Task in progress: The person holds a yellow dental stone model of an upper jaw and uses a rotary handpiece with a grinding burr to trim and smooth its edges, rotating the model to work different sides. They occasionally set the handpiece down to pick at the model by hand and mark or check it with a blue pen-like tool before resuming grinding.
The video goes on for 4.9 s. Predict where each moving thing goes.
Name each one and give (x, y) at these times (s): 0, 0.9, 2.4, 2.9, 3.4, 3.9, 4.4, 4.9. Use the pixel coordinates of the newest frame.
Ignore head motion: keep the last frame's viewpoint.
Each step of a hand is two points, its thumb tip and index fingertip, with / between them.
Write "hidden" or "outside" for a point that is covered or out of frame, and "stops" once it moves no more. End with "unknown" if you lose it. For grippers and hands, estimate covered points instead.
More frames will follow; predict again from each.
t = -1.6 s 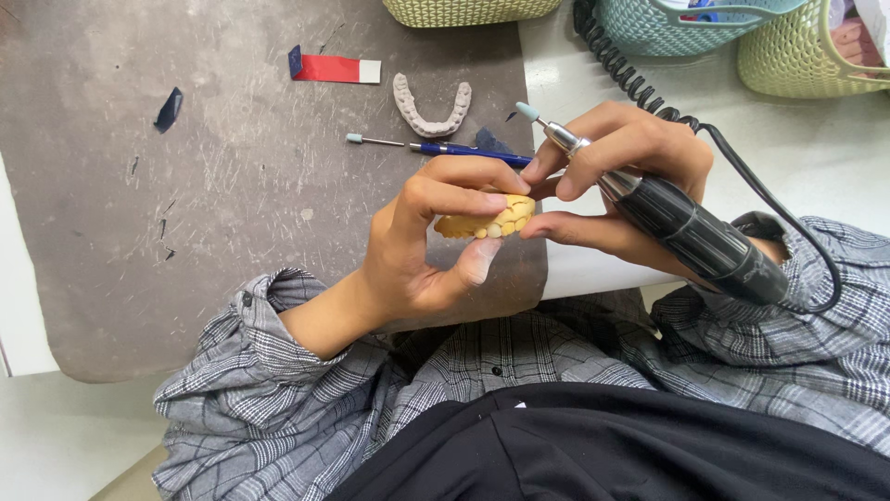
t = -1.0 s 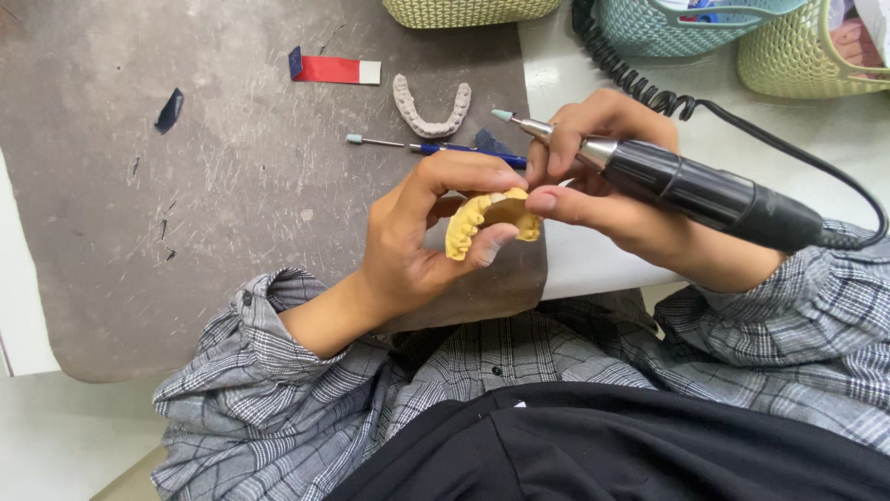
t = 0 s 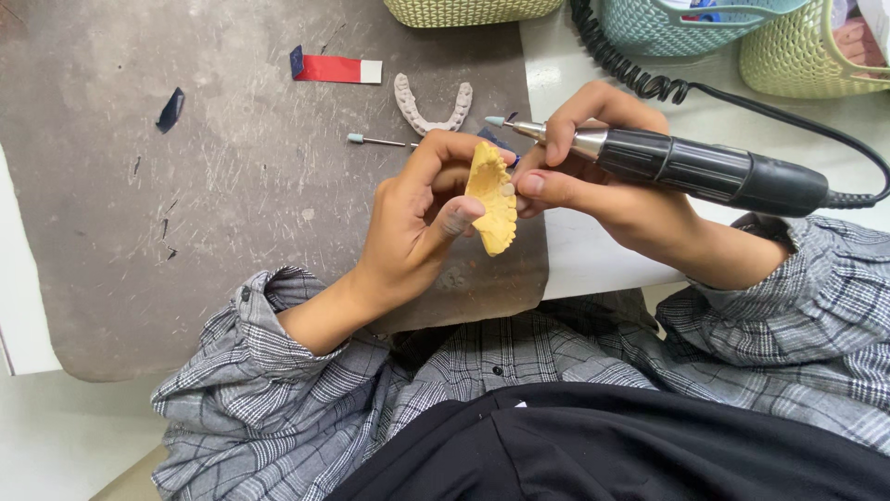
black rotary handpiece: (681, 166) (684, 144) (665, 207) (644, 266) (647, 258) (644, 259) (637, 259) (652, 253)
small white tooth crown: (508, 188) (519, 161) (509, 194) (494, 160) stops
left hand: (475, 204)/(490, 154) (480, 175)/(488, 153) (494, 195)/(503, 184) (480, 167)/(499, 161) (481, 159)/(498, 156) (482, 157)/(501, 157) stops
right hand: (536, 182)/(556, 152) (538, 161)/(567, 127) (540, 192)/(540, 167) (538, 212)/(525, 199) (533, 191)/(524, 192) (528, 192)/(518, 190) (522, 197)/(513, 192) (538, 190)/(526, 189)

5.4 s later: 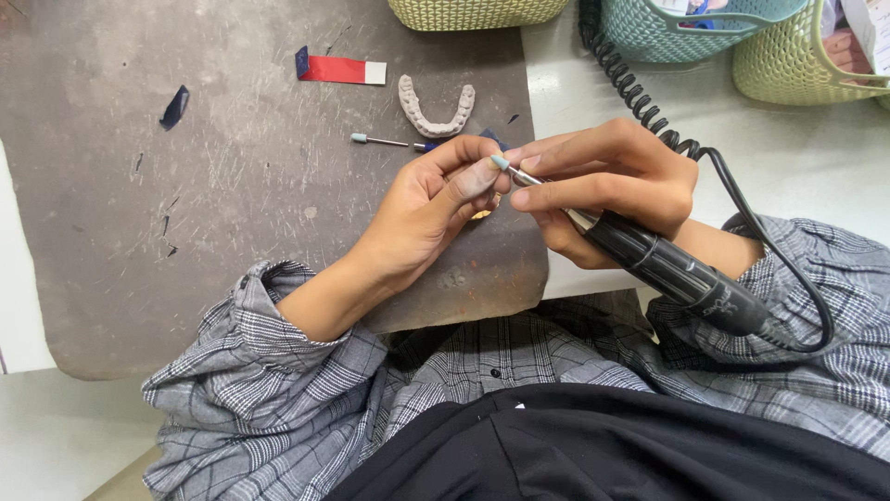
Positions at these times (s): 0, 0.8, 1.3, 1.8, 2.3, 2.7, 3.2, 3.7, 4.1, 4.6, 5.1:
yellow dental stone model: (483, 212) (483, 212) (483, 212) (483, 212) (481, 191) (483, 166) (489, 177) (491, 187) (492, 193) (495, 204) (500, 227)
black rotary handpiece: (645, 255) (646, 237) (656, 203) (651, 205) (678, 160) (658, 166) (650, 168) (654, 153) (645, 143) (646, 143) (650, 159)
small white tooth crown: (494, 161) (490, 156) (510, 180) (504, 172) (523, 139) (504, 147) (506, 157) (505, 166) (508, 179) (513, 194) (519, 208)
left hand: (484, 165)/(501, 164) (480, 162)/(496, 161) (495, 185)/(500, 169) (493, 175)/(483, 161) (474, 227)/(487, 144) (488, 190)/(466, 116) (492, 199)/(484, 127) (512, 199)/(484, 130) (520, 215)/(483, 133) (520, 225)/(486, 147) (523, 230)/(499, 177)
right hand: (532, 190)/(523, 191) (534, 201)/(531, 188) (522, 192)/(551, 155) (518, 178)/(546, 157) (538, 141)/(575, 123) (522, 145)/(553, 123) (518, 155)/(549, 137) (525, 160)/(545, 139) (527, 173)/(544, 145) (532, 178)/(543, 155) (532, 205)/(546, 177)

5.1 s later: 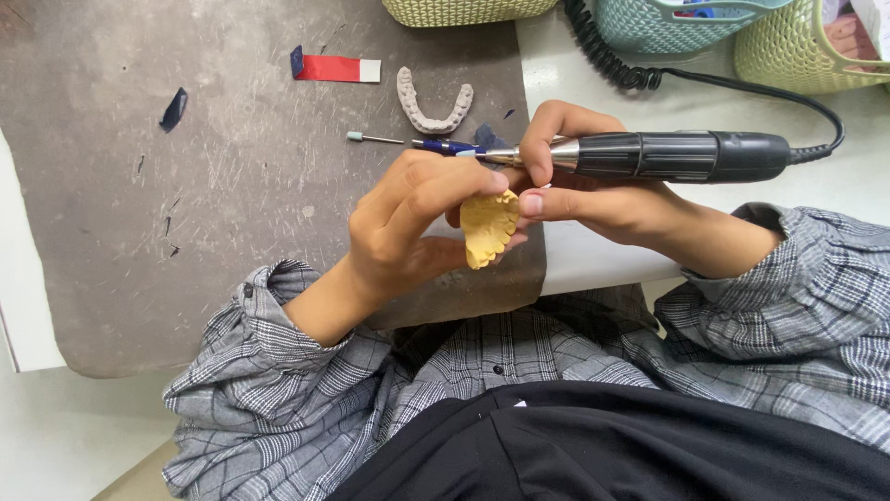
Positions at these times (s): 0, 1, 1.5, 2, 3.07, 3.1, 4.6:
yellow dental stone model: (489, 227) (493, 227) (496, 182) (496, 187) (495, 204) (494, 204) (533, 221)
black rotary handpiece: (647, 156) (646, 152) (641, 153) (659, 162) (660, 167) (659, 167) (644, 178)
small white tooth crown: (513, 207) (506, 195) (503, 189) (498, 212) (502, 222) (503, 222) (540, 235)
left hand: (518, 230)/(490, 176) (522, 231)/(496, 176) (519, 242)/(476, 137) (490, 222)/(469, 159) (507, 240)/(465, 186) (507, 238)/(467, 185) (539, 270)/(522, 197)
right hand: (527, 204)/(541, 176) (532, 200)/(551, 177) (528, 206)/(543, 157) (534, 214)/(559, 162) (541, 219)/(560, 173) (542, 217)/(562, 174) (540, 177)/(547, 164)

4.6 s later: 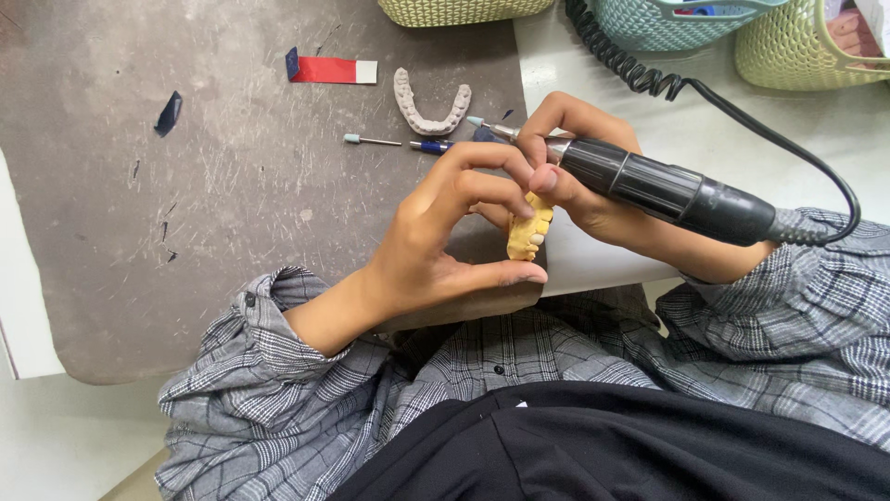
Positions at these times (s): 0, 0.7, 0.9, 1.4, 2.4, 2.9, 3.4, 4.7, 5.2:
yellow dental stone model: (530, 225) (482, 195) (475, 193) (480, 194) (489, 199) (493, 190) (495, 184) (497, 200) (487, 204)
black rotary handpiece: (640, 182) (644, 181) (639, 196) (656, 189) (658, 199) (661, 196) (656, 212) (701, 170) (705, 182)
small white tooth crown: (537, 239) (494, 210) (489, 207) (495, 193) (497, 198) (503, 183) (498, 173) (501, 186) (509, 195)
left hand: (535, 274)/(518, 203) (526, 244)/(465, 177) (522, 234)/(454, 172) (510, 238)/(483, 170) (508, 228)/(481, 178) (496, 220)/(476, 166) (494, 207)/(487, 158) (497, 223)/(493, 178) (504, 232)/(492, 189)
right hand: (536, 182)/(543, 167) (522, 186)/(547, 153) (510, 217)/(547, 171) (524, 202)/(563, 160) (529, 201)/(574, 162) (535, 191)/(579, 155) (534, 195)/(577, 171) (568, 182)/(597, 150) (569, 187)/(593, 159)

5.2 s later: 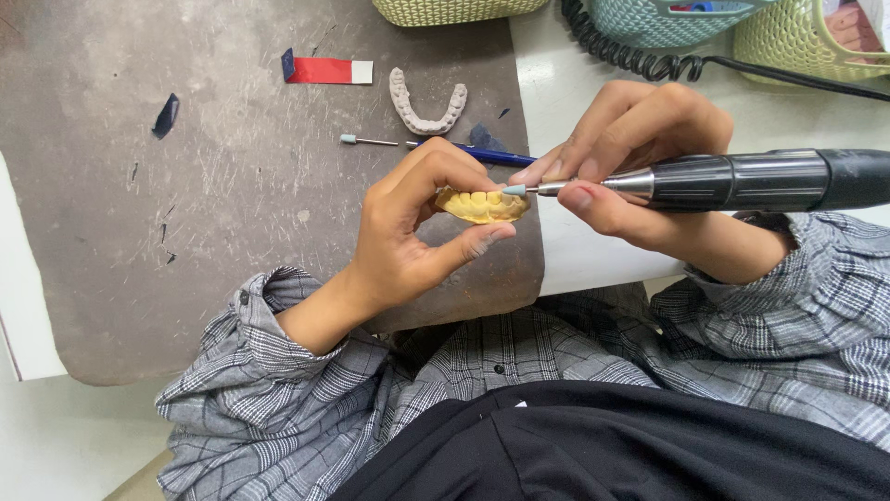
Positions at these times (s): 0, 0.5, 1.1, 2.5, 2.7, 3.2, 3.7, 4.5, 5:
yellow dental stone model: (484, 206) (486, 207) (499, 211) (478, 240) (475, 240) stops
black rotary handpiece: (705, 182) (705, 192) (705, 190) (684, 220) (678, 225) stops
left hand: (502, 234)/(489, 190) (501, 234)/(489, 193) (490, 228)/(500, 189) (464, 181)/(490, 224) (461, 181)/(496, 222) (456, 177)/(500, 219) (457, 176)/(501, 218) (457, 169)/(499, 215) (454, 174)/(493, 214)
right hand: (566, 188)/(591, 159) (565, 201)/(592, 176) (564, 204)/(591, 173) (540, 237)/(560, 215) (535, 237)/(554, 215) (533, 234)/(553, 209) stops

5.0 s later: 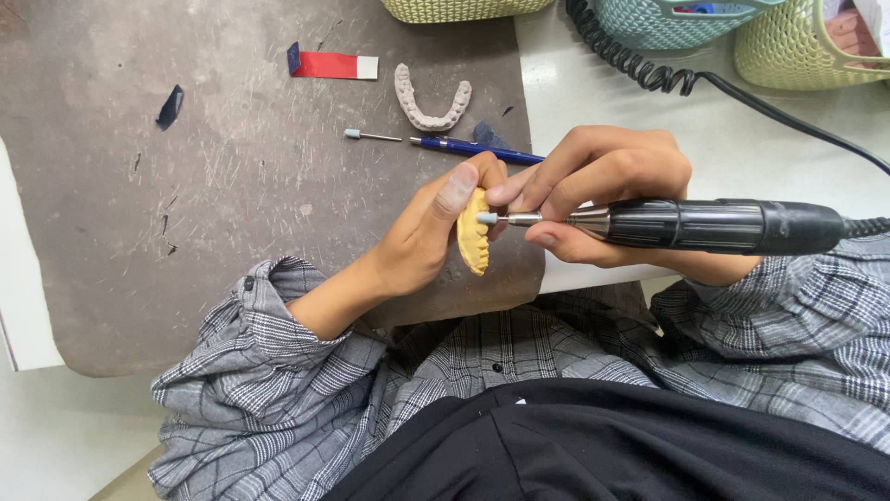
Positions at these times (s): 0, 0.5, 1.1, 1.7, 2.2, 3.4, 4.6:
yellow dental stone model: (473, 231) (478, 228) (487, 218) (482, 207) (482, 208) (484, 199) (512, 111)
black rotary handpiece: (670, 224) (673, 217) (671, 237) (658, 217) (650, 234) (663, 189) (693, 116)
small white tooth crown: hidden hidden (487, 203) (493, 205) (493, 207) (490, 198) (530, 107)
left hand: (458, 171)/(494, 211) (462, 171)/(496, 206) (467, 200)/(489, 197) (480, 226)/(474, 184) (485, 228)/(475, 188) (505, 230)/(475, 171) (477, 169)/(455, 63)
right hand: (529, 232)/(550, 204) (536, 218)/(554, 197) (575, 245)/(551, 215) (524, 242)/(552, 194) (512, 242)/(548, 206) (527, 211)/(557, 158) (564, 125)/(602, 81)

